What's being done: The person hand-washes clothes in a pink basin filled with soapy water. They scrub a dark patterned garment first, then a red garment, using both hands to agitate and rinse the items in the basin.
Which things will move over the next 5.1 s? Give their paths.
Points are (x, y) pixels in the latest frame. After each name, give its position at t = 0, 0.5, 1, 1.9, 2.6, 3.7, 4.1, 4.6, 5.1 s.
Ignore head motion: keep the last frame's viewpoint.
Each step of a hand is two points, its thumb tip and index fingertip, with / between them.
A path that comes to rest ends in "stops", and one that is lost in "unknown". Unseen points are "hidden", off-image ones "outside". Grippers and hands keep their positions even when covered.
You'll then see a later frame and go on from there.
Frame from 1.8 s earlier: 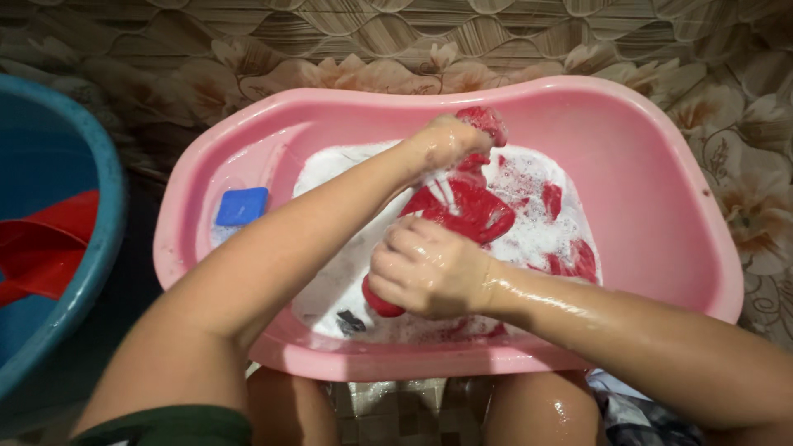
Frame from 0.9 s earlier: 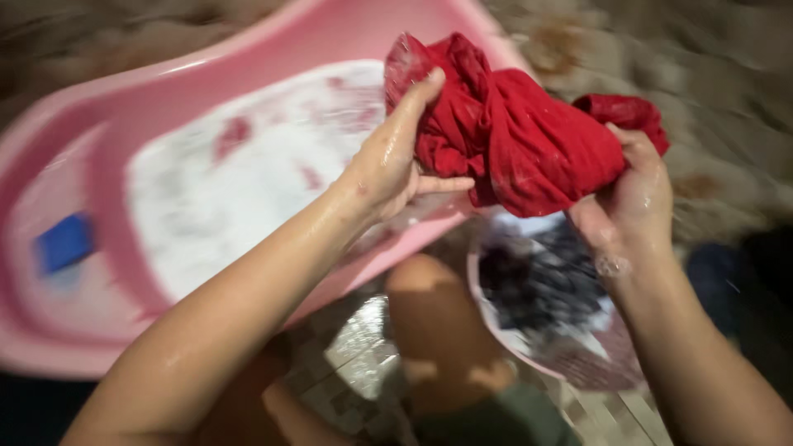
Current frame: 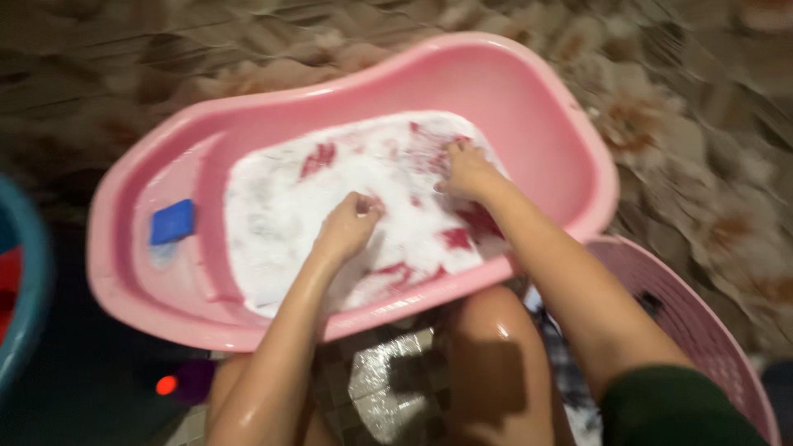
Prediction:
red garment: (468, 223) (398, 171) (340, 210) (345, 206) (372, 195) (408, 185) (375, 119) (367, 199) (350, 211)
blue soap bar: (172, 222) (172, 222) (172, 222) (172, 222) (211, 184) (444, 194) (534, 30) (424, 128) (332, 210)
left hand: (386, 206)/(373, 203) (366, 186)/(334, 175) (329, 168)/(355, 160) (302, 212)/(274, 199) (366, 229)/(342, 202) (377, 226)/(370, 225) unknown
right hand: (439, 189)/(451, 148) (390, 135)/(386, 128) (304, 198)/(307, 176) (319, 107)/(331, 87) (225, 210)/(199, 175) (440, 199)/(443, 183) (509, 48)/(512, 29) (357, 188)/(362, 172) (329, 204)/(318, 185)

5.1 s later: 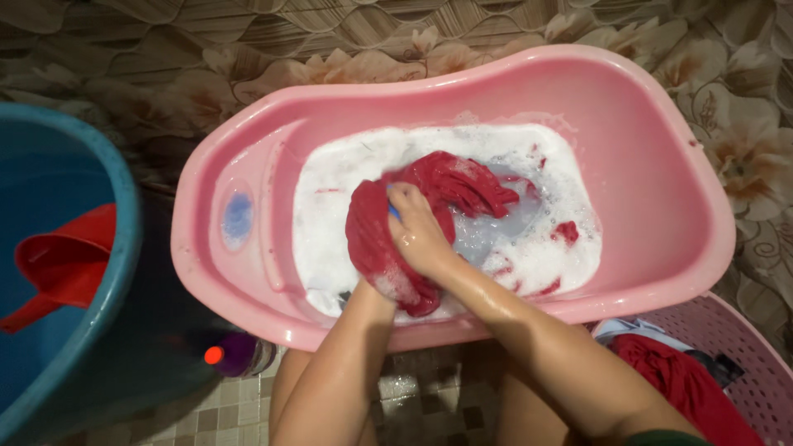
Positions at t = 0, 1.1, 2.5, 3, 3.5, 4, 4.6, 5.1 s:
red garment: (415, 217) (427, 205) (428, 214) (397, 220) (384, 234) (387, 253) (386, 260) (392, 254)
blue soap bar: (395, 213) (396, 209) (534, 144) (414, 188) (394, 167) (392, 169) (234, 196) (234, 196)
right hand: (396, 207)/(387, 186) (400, 183)/(397, 169) (478, 149)/(468, 142) (409, 201)/(405, 180) (378, 191)/(370, 173) (378, 161)/(398, 164) (324, 158)/(331, 168) (466, 224)/(468, 186)

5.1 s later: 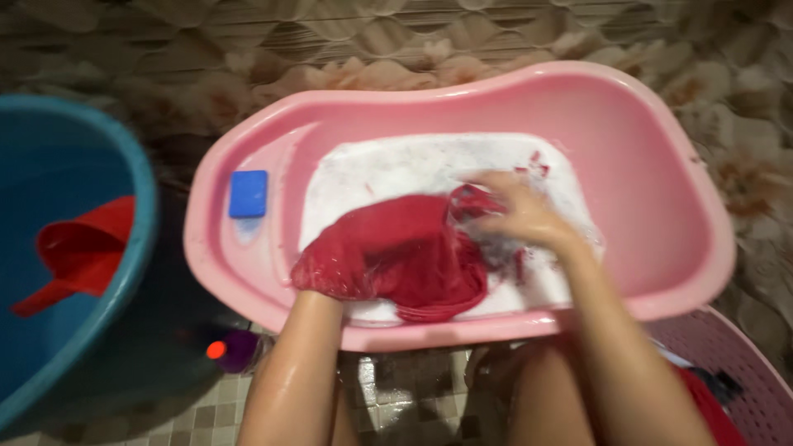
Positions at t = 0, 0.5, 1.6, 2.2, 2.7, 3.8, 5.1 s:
red garment: (396, 254) (413, 240) (413, 207) (449, 245) (441, 253) (433, 228) (480, 223)
left hand: (395, 209)/(381, 193) (478, 230)/(456, 200) (379, 168)/(402, 161) (432, 189)/(462, 186) (436, 198)/(460, 194) (445, 187)/(455, 184) (422, 179)/(444, 199)
right hand: (470, 228)/(474, 191) (425, 180)/(424, 176) (452, 204)/(451, 190) (440, 170)/(443, 185) (448, 158)/(447, 178) (423, 173)/(447, 162) (558, 148)/(532, 139)

